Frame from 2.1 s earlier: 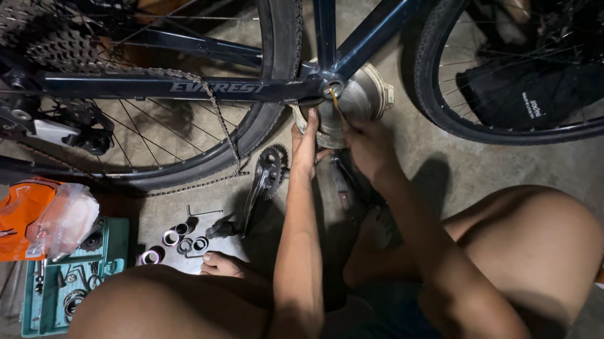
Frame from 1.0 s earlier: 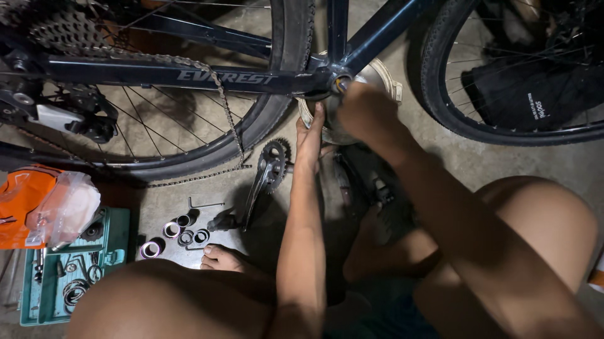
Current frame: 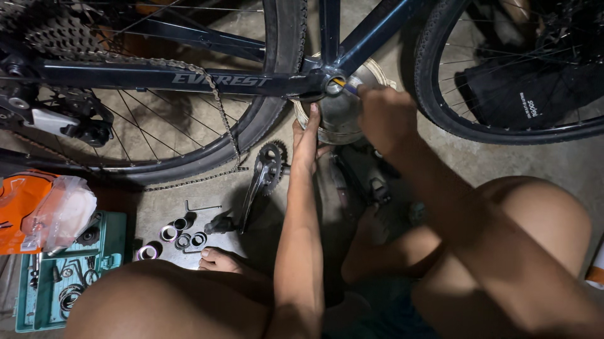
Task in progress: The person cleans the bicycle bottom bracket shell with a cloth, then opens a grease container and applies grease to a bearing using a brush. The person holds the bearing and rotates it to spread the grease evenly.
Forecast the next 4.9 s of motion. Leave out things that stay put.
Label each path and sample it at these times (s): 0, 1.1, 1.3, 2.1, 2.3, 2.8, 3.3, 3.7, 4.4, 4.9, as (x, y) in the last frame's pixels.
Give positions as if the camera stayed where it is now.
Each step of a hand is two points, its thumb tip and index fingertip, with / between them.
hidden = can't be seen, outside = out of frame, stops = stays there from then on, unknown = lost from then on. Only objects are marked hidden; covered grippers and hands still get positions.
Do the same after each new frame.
yellow-handled brush: (351, 89) (346, 100) (332, 101) (353, 89) (339, 104) (347, 106) (348, 96) (336, 101) (338, 108) (357, 121)
right hand: (366, 111)/(362, 99) (355, 130)/(357, 123) (330, 118)/(335, 124) (366, 112)/(359, 89) (349, 132)/(346, 118) (352, 131)/(349, 116) (362, 124)/(351, 93) (348, 124)/(339, 105) (338, 125)/(339, 128) (373, 128)/(353, 131)

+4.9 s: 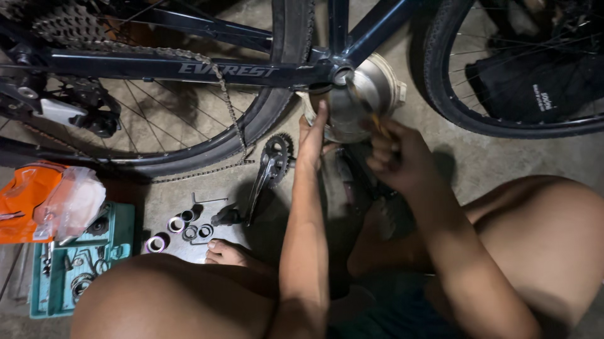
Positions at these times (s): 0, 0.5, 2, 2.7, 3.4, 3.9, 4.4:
round metal bowl with cream rim: (354, 98) (351, 150) (331, 210) (314, 220) stops
yellow-handled brush: (369, 113) (351, 164) (328, 217) stops
left hand: (322, 103)/(317, 106) (325, 151)/(315, 150) (299, 210)/(292, 207) (225, 203)/(223, 205) (226, 198)/(219, 193) (233, 195)/(225, 189) (248, 185)/(240, 178)
right hand: (385, 120)/(365, 124) (355, 170)/(358, 169) (337, 197)/(338, 191) (108, 211)/(92, 201) (101, 209)/(95, 203) stops

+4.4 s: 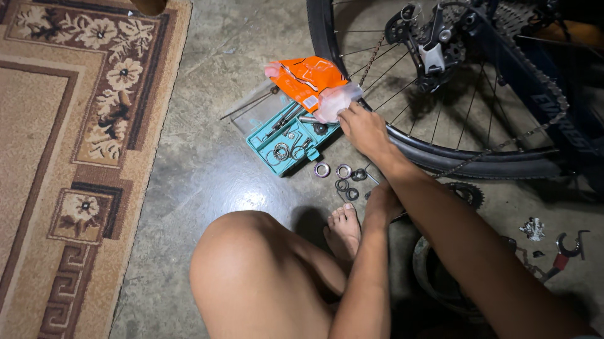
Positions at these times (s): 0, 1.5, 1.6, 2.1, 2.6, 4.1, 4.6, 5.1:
orange wipes packet: (312, 86) (323, 93) (326, 88) (328, 84) (333, 118) stops
white wipe cloth: hidden (385, 154) (393, 166) (431, 197) (481, 211) (576, 255) outside (599, 208)
left hand: (404, 196)/(400, 186) (323, 125)/(342, 121) (325, 124)/(343, 120) (323, 135)/(343, 133) (351, 189)/(365, 194) (564, 240)/(580, 237) (539, 225)/(550, 218) (545, 224)/(556, 218)
right hand: (338, 120)/(339, 116) (397, 180)/(401, 172) (414, 185)/(419, 176) (479, 196)/(484, 189) (514, 218)/(513, 212) (582, 251)/(596, 242) outside (595, 205)/(576, 205)

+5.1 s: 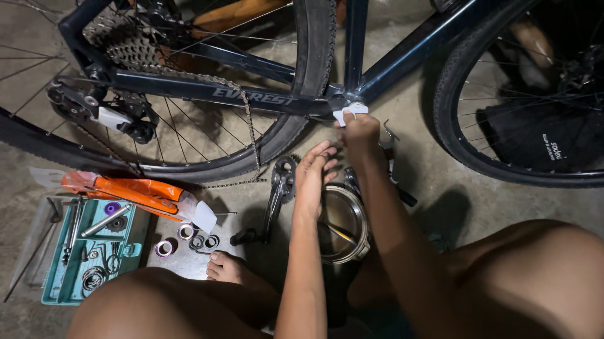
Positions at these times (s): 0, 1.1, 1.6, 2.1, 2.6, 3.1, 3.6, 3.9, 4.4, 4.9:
white wipe cloth: (350, 112) (359, 114) (365, 115) (379, 115) (354, 114) (360, 113) (355, 108) (356, 108) (354, 107) (377, 115)
left hand: (323, 155)/(329, 143) (339, 121)/(343, 117) (310, 134)/(315, 129) (320, 146)/(325, 141) (324, 149)/(328, 144) (323, 149)/(328, 144) (324, 153)/(329, 147) stops
right hand: (346, 113)/(341, 120) (350, 114)/(347, 120) (366, 116)/(361, 115) (377, 119)/(380, 111) (351, 131)/(353, 106) (355, 134)/(356, 116) (360, 121)/(355, 113) (362, 121)/(358, 110) (363, 122)/(361, 114) (378, 126)/(380, 116)

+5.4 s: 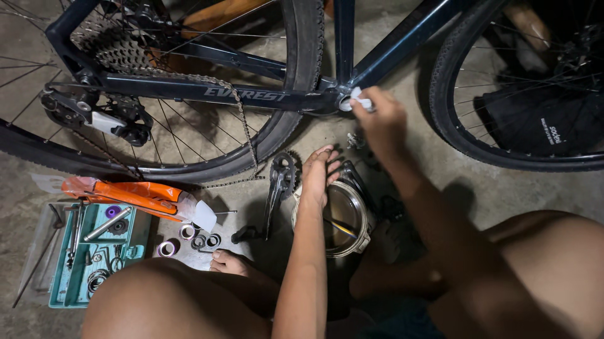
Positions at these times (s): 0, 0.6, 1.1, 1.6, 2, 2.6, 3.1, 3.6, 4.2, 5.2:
white wipe cloth: (361, 100) (347, 106) (347, 110) (349, 112) (351, 114) hidden hidden hidden hidden hidden
left hand: (326, 151)/(331, 146) (321, 109)/(320, 111) (318, 94)/(327, 106) (324, 95)/(329, 113) (326, 96)/(330, 111) (363, 121)/(357, 136) (365, 95)/(344, 70) (364, 87)/(347, 67) (366, 87)/(349, 65) (367, 92)/(349, 67)
right hand: (352, 100)/(361, 99) (346, 115)/(341, 109) (346, 110)/(339, 107) (341, 107)/(329, 112) (358, 113)/(349, 118) (363, 105)/(362, 111) (355, 85)/(353, 91) (357, 67)/(354, 73) (351, 86)/(349, 91) (363, 88)/(360, 94)

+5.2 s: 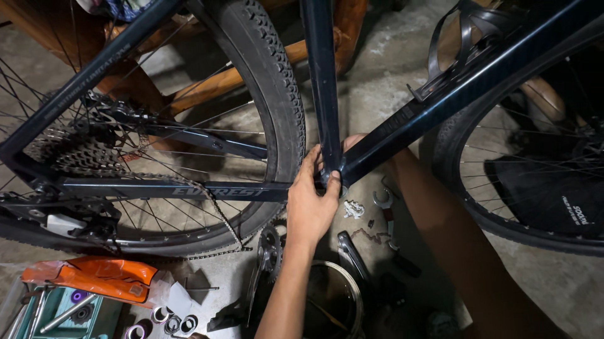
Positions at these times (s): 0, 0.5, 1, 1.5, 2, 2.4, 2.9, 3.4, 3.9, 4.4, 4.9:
white wipe cloth: hidden hidden hidden hidden hidden hidden hidden hidden (351, 177) (329, 183) (331, 180)
left hand: (335, 174)/(315, 143) (335, 174)/(315, 144) (332, 174)/(314, 144) (332, 171)/(314, 142) (331, 170)/(313, 141) (330, 171)/(312, 141) (330, 172)/(312, 142) (315, 187)/(309, 143) (305, 182)/(302, 139) (308, 186)/(305, 143) (308, 185)/(305, 144)
right hand: (348, 139)/(344, 145) (337, 137)/(333, 142) (341, 119)/(336, 122) (335, 127)/(330, 130) (343, 115)/(337, 118) (344, 112)/(337, 115) (341, 131)/(334, 132) (376, 146)/(368, 150) (356, 188)/(357, 184) (327, 192)/(329, 181) (305, 178)/(306, 178)

